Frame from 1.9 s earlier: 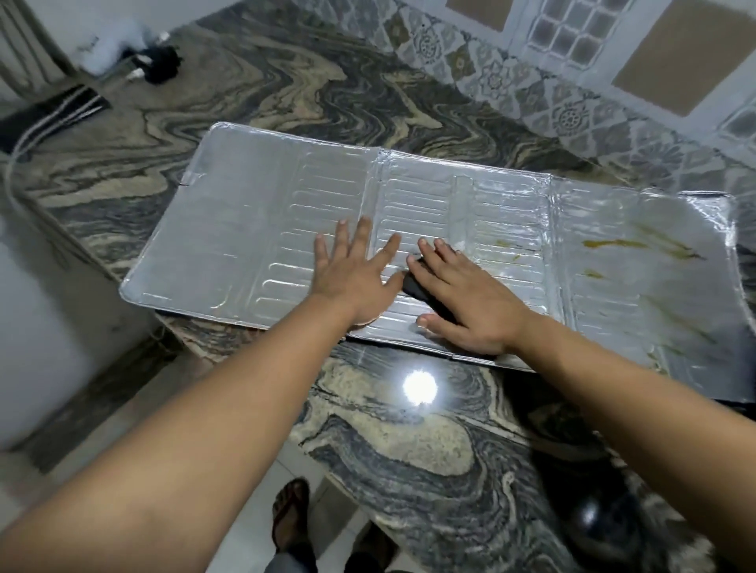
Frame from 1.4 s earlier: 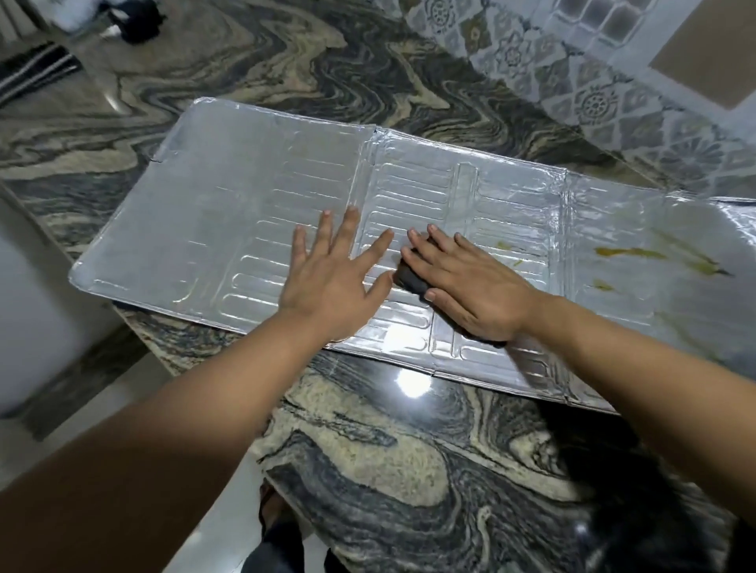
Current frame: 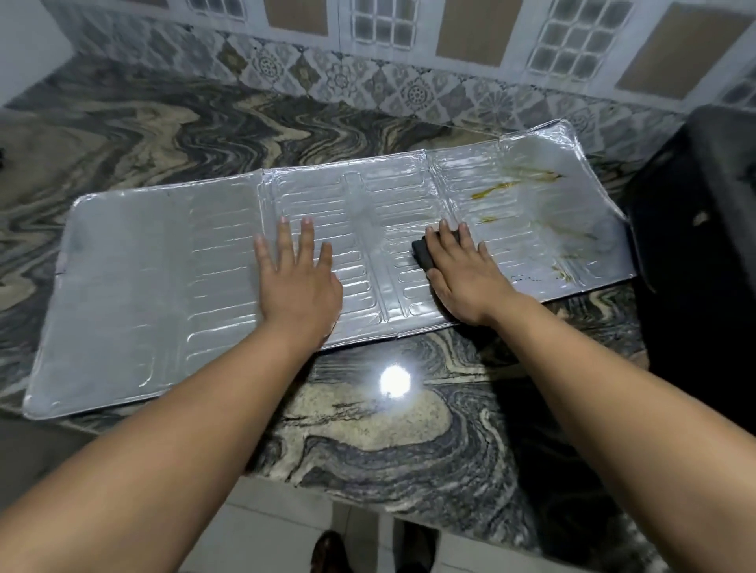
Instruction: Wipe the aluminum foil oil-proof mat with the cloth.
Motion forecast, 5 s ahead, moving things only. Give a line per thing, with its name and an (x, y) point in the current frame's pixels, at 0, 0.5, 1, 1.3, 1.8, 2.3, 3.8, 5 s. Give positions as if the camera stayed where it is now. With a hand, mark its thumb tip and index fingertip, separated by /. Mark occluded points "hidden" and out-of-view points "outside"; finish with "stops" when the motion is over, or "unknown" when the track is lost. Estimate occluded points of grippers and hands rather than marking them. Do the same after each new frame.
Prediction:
dark gray cloth: (432, 255) (449, 258) (432, 184) (449, 163) (507, 211) (550, 231) (574, 217) (589, 275)
left hand: (333, 268)/(324, 234) (418, 253)/(400, 222) (423, 252)/(403, 217) (431, 252)/(405, 217) (433, 253)/(407, 218) (433, 255)/(411, 220) (436, 256)/(413, 219) (430, 254)/(417, 245)
right hand: (432, 268)/(432, 227) (454, 273)/(439, 234) (436, 190)/(426, 161) (451, 171)/(451, 143) (500, 222)/(509, 190) (539, 240)/(557, 212) (569, 233)/(599, 209) (618, 300)/(610, 279)

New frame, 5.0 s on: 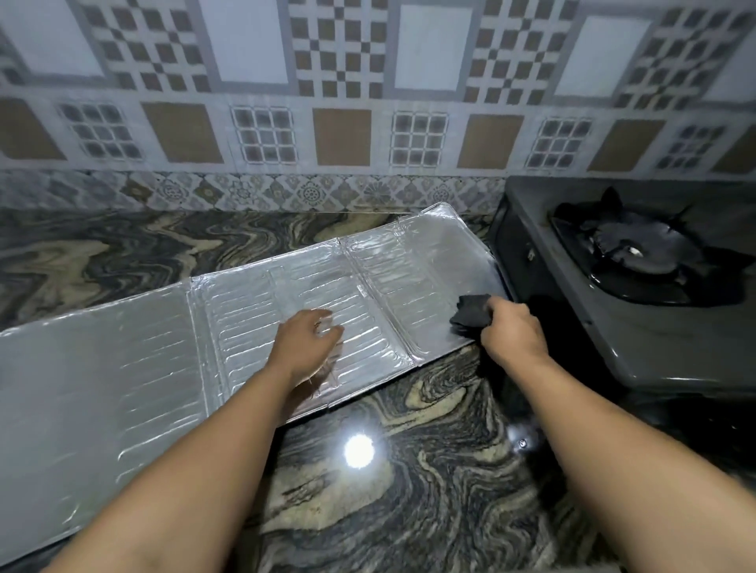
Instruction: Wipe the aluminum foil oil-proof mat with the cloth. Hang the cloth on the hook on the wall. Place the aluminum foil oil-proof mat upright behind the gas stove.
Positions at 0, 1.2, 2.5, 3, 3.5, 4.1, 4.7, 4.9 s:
dark gray cloth: (474, 312) (505, 299) (455, 112) outside outside outside stops
left hand: (345, 326)/(335, 319) (540, 265)/(550, 265) (451, 56)/(475, 49) outside outside outside (307, 109)/(287, 72) (257, 230)/(233, 193)
right hand: (498, 327)/(489, 311) (563, 278)/(574, 248) (509, 85)/(483, 46) outside outside outside (448, 95)/(437, 57) (411, 179)/(396, 140)

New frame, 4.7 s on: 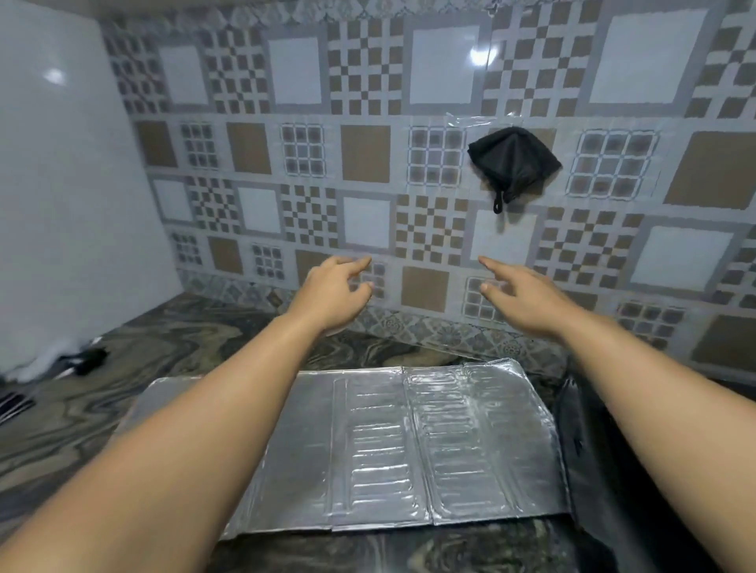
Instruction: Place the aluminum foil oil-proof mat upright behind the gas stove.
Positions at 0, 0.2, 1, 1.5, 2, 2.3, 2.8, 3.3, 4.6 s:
folding aluminum foil mat: (340, 447) (340, 447) (339, 447) (342, 450) (314, 430) (295, 409) (296, 352) (350, 286) (652, 295)
left hand: (370, 281)/(367, 255) (313, 355)/(310, 325) (252, 401)/(257, 376) (256, 400)/(266, 380) (225, 360)/(242, 350) (203, 345)/(222, 330) (193, 295)/(216, 283) (251, 258)/(263, 236) (533, 250)/(522, 237)
right hand: (480, 283)/(479, 254) (442, 340)/(439, 306) (394, 403)/(405, 374) (385, 400)/(395, 361) (407, 349)/(393, 344) (391, 345)/(384, 326) (421, 279)/(394, 269) (499, 253)/(460, 235) outside

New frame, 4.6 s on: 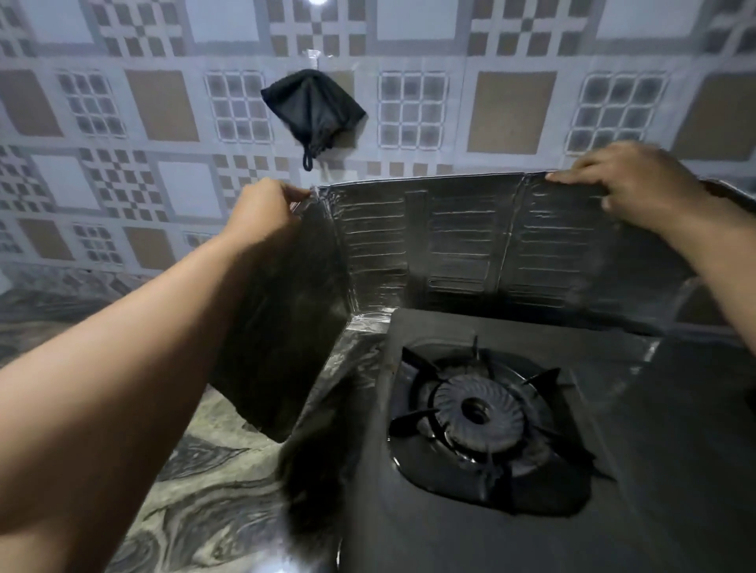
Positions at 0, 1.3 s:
folding aluminum foil mat: (418, 246) (510, 267)
left hand: (311, 207)/(308, 194) (426, 226)/(418, 207)
right hand: (613, 198)/(552, 175) (655, 245)/(619, 220)

